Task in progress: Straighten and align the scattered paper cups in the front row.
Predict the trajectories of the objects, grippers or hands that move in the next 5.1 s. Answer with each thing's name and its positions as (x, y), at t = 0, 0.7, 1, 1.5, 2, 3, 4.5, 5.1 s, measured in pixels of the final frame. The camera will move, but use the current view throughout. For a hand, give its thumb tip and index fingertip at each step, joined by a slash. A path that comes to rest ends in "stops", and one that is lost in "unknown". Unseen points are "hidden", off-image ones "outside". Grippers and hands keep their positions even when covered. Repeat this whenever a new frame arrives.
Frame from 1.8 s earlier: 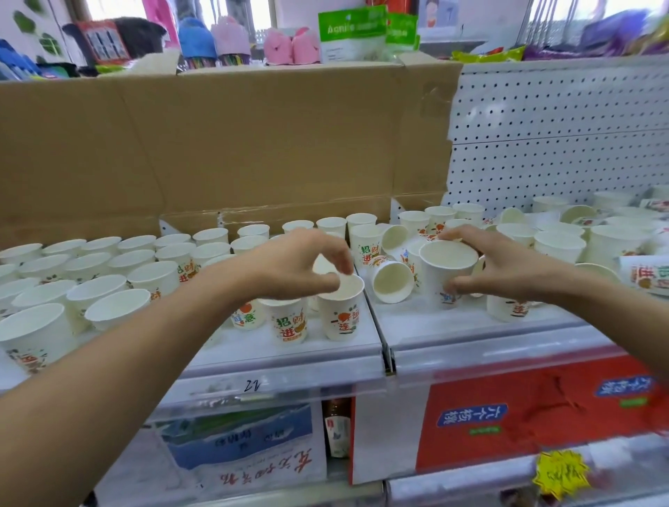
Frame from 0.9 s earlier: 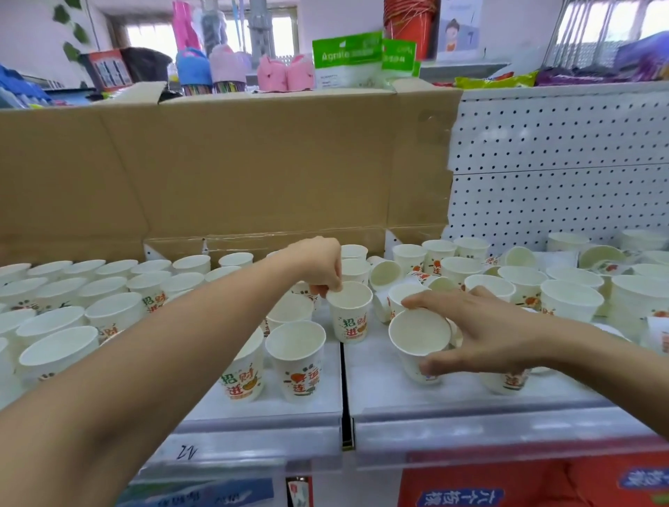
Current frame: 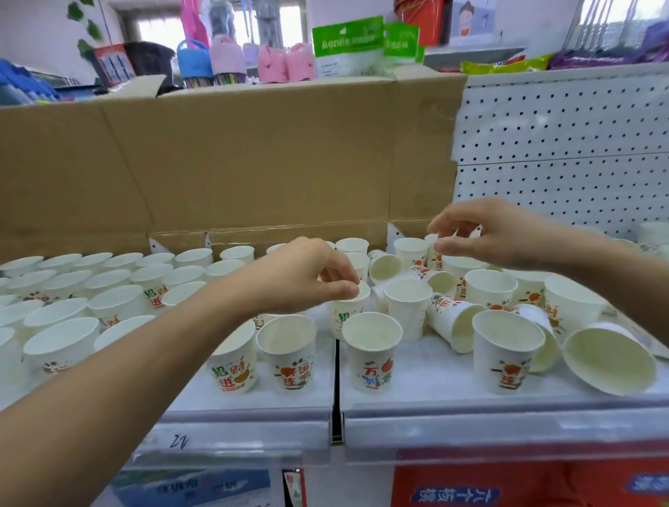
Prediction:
white printed paper cup: (385, 269) (385, 269) (383, 266) (380, 259) (382, 261) (387, 244) stops
white printed paper cup: hidden hidden (399, 288) (399, 288) (399, 288) (406, 285) (382, 275) (389, 266)
white printed paper cup: (437, 282) (437, 282) (437, 282) (437, 282) (437, 282) (436, 286) (420, 271) (427, 266)
left hand: (358, 288)/(360, 287) (427, 306)/(409, 277) (385, 249)/(375, 240) (360, 247)/(358, 234) (383, 260)/(383, 253) (409, 270)/(423, 271) (375, 263)/(373, 263) (425, 281)/(427, 267)
right hand: (431, 245)/(427, 236) (418, 249)/(417, 253) (390, 253)/(391, 248) (386, 233)/(398, 238) (391, 230)/(403, 239) (434, 276)/(420, 259) (420, 265)/(422, 263) (445, 265)/(437, 263)

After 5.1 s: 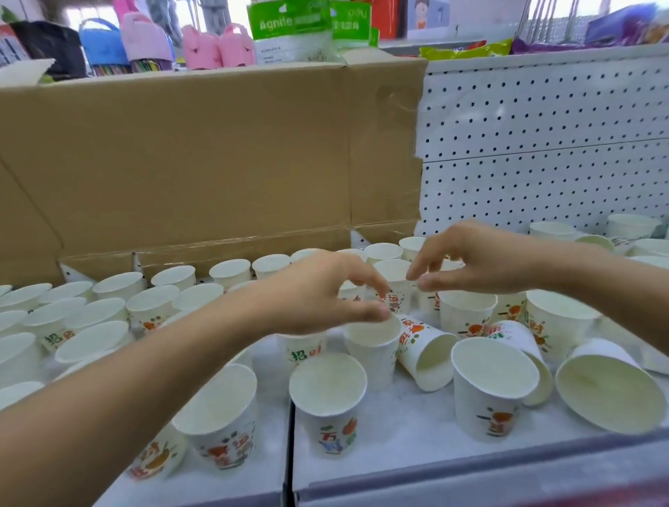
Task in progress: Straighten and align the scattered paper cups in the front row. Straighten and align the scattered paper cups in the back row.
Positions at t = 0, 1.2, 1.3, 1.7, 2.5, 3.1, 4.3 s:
white printed paper cup: (424, 352) (399, 349) (397, 344) (404, 323) (410, 324) (414, 324) hidden
white printed paper cup: (492, 387) (464, 377) (462, 377) (451, 375) (379, 379) stops
white printed paper cup: (525, 355) (525, 355) (525, 355) (525, 355) (525, 355) (504, 350) (443, 355)
white printed paper cup: (609, 387) (609, 387) (609, 387) (609, 387) (609, 387) (579, 383) (530, 375)
left hand: (392, 310)/(394, 288) (430, 353)/(433, 325) (427, 338)/(424, 318) (413, 306)/(407, 303) (525, 378)/(491, 337) (531, 391)/(501, 379) (480, 347)/(474, 339)
right hand: (415, 284)/(406, 281) (513, 418)/(463, 350) (513, 406)/(478, 362) (501, 383)/(499, 382) (615, 357)/(564, 330) (636, 422)/(540, 340) (612, 385)/(601, 384)

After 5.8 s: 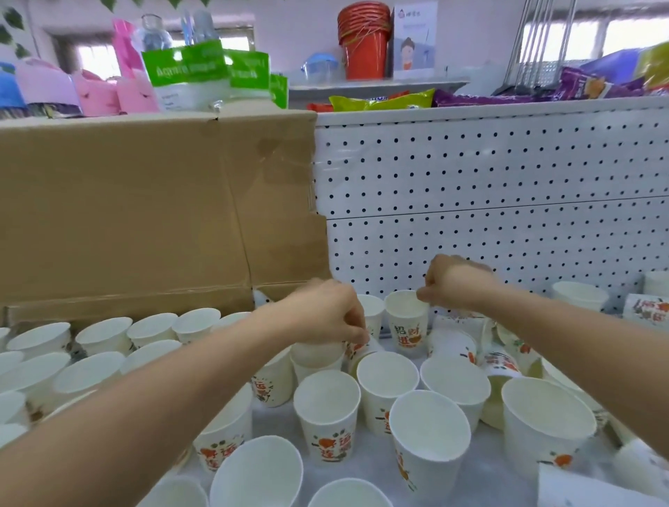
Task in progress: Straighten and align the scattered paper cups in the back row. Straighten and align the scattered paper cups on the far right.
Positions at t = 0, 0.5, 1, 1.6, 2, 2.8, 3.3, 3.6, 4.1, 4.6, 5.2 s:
white printed paper cup: (596, 489) (596, 489) (596, 489) (596, 489) (596, 489) (596, 489) (596, 489) outside (551, 476) (463, 470) (447, 490)
white printed paper cup: (643, 468) (643, 468) (643, 468) (643, 468) (643, 468) (643, 468) (643, 468) (656, 490) (625, 482) (560, 471) (561, 488)
white printed paper cup: (362, 351) (394, 349) (404, 354) (377, 336) (379, 340) hidden hidden hidden hidden hidden hidden
left hand: (369, 338)/(360, 336) (386, 354)/(374, 342) (399, 348)/(382, 335) (368, 316)/(361, 317) (377, 369)/(391, 374) (392, 389)/(409, 376) outside outside outside outside outside
right hand: (426, 291)/(441, 290) (419, 283)/(436, 292) (411, 320)/(404, 330) (418, 318)/(395, 309) (434, 374)/(418, 370) (487, 449)/(453, 415) outside outside outside/(665, 495) outside/(609, 448) outside/(614, 469)

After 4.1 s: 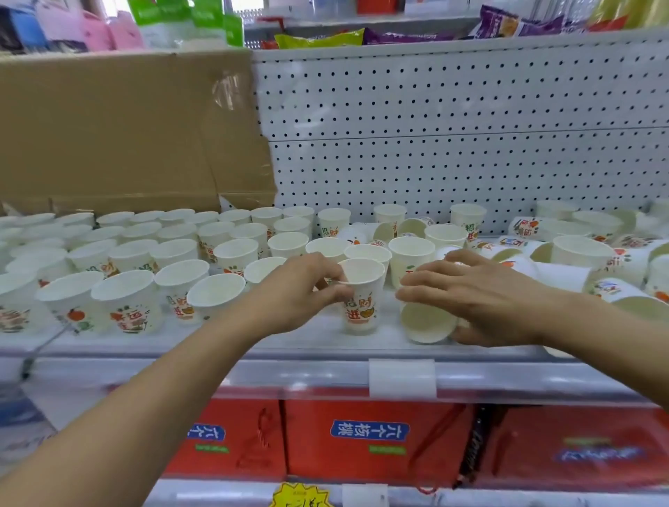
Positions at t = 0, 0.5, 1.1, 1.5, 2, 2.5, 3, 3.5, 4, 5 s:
white printed paper cup: (361, 295) (317, 295) (304, 303) (302, 293) stops
white printed paper cup: (429, 317) (385, 306) (373, 306) (378, 294) stops
white printed paper cup: (361, 233) (361, 233) (361, 233) (361, 233) (351, 240) (331, 228) (328, 228) (327, 227) (328, 220) (328, 220)
white printed paper cup: hidden hidden hidden (385, 223) (380, 229) (366, 226) (365, 228) (363, 228) (363, 216) (363, 216)
white printed paper cup: hidden hidden hidden (369, 244) (369, 244) (369, 244) (369, 244) (369, 244) (350, 244) (364, 231)
left hand: (355, 290)/(345, 298) (309, 304)/(314, 294) (292, 320)/(305, 286) (338, 208)/(346, 203) (349, 230)/(361, 224) (333, 221)/(334, 222) (321, 230)/(322, 230) (322, 229)/(325, 226) (325, 229)/(326, 236) (312, 231)/(320, 229)
right hand: (459, 340)/(403, 293) (388, 320)/(378, 268) (360, 306)/(355, 264) (411, 215)/(405, 213) (374, 219)/(369, 215) (380, 202)/(385, 203) (387, 205)/(364, 209) (358, 204)/(356, 204) (355, 256)/(329, 239) (363, 217)/(366, 218)

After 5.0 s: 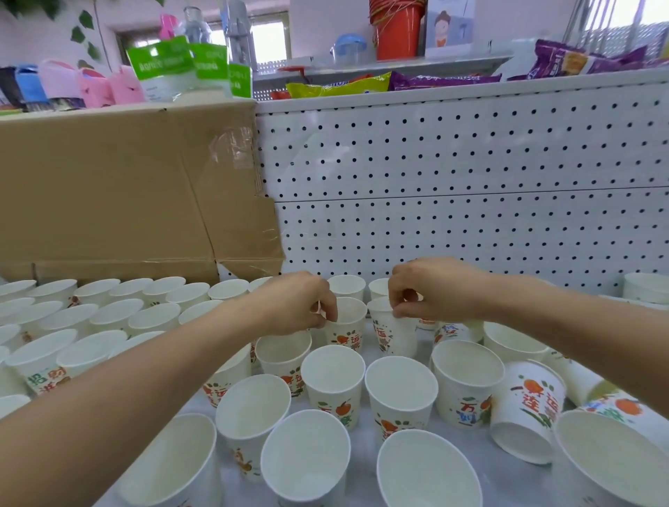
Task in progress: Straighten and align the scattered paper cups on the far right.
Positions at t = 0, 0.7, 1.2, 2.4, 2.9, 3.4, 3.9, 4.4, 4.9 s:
white printed paper cup: (394, 325) (400, 328) (385, 338) (387, 332) (382, 329) (382, 339) stops
white printed paper cup: (452, 332) (452, 332) (440, 336) (448, 336) (430, 329) (429, 334) stops
white printed paper cup: (463, 319) (463, 319) (463, 319) (463, 319) (463, 319) (463, 319) (482, 297) stops
left hand: (325, 320)/(335, 318) (396, 325)/(396, 321) (409, 330)/(402, 317) (399, 332)/(410, 307) (397, 327)/(403, 303) (443, 293)/(446, 273) (478, 299)/(482, 284) (478, 291)/(482, 293) (478, 297)/(486, 285)
right hand: (393, 308)/(397, 308) (443, 311)/(434, 313) (424, 341)/(421, 327) (438, 317)/(432, 314) (441, 293)/(451, 288) (458, 300)/(473, 290) (497, 273)/(514, 270) (547, 300)/(546, 293) (537, 293)/(529, 289)

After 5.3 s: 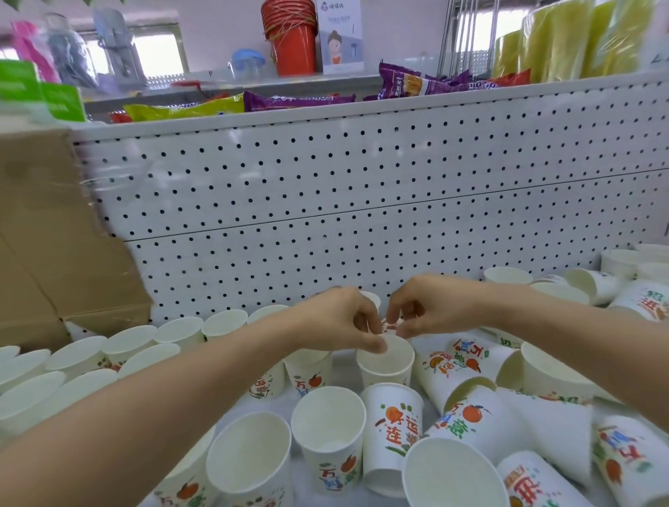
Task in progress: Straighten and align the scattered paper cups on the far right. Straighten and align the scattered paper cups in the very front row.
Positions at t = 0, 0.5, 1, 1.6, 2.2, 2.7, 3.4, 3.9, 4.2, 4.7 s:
white printed paper cup: (386, 361) (360, 353) (359, 347) (368, 349) (361, 362) (361, 362) (361, 362) hidden hidden hidden
white printed paper cup: (393, 327) (399, 325) (418, 335) (412, 335) (423, 334) (414, 324) (424, 329) stops
white printed paper cup: (483, 359) (483, 359) (483, 359) (483, 359) (483, 359) (478, 340) (472, 340) hidden hidden hidden
white printed paper cup: (450, 378) (450, 378) (450, 378) (450, 378) (450, 378) (450, 378) (450, 378) (455, 367) (449, 352) (448, 370)
white printed paper cup: (392, 436) (392, 436) (392, 436) (392, 436) (392, 436) (392, 436) (392, 436) (394, 434) (397, 392) (382, 385)
left hand: (388, 344)/(382, 336) (359, 319)/(360, 316) (360, 310)/(354, 306) (374, 352)/(372, 332) (419, 328)/(422, 319) (395, 314)/(396, 318) (422, 353)/(434, 333) (417, 384)/(411, 393) (407, 358)/(404, 361) (387, 373)/(386, 373)
right hand: (391, 333)/(387, 326) (414, 304)/(408, 298) (412, 281)/(412, 287) (402, 324)/(402, 327) (503, 353)/(467, 344) (474, 303)/(474, 308) (469, 328)/(452, 322) (472, 351)/(465, 352) (455, 314)/(449, 323) (448, 388)/(464, 381)

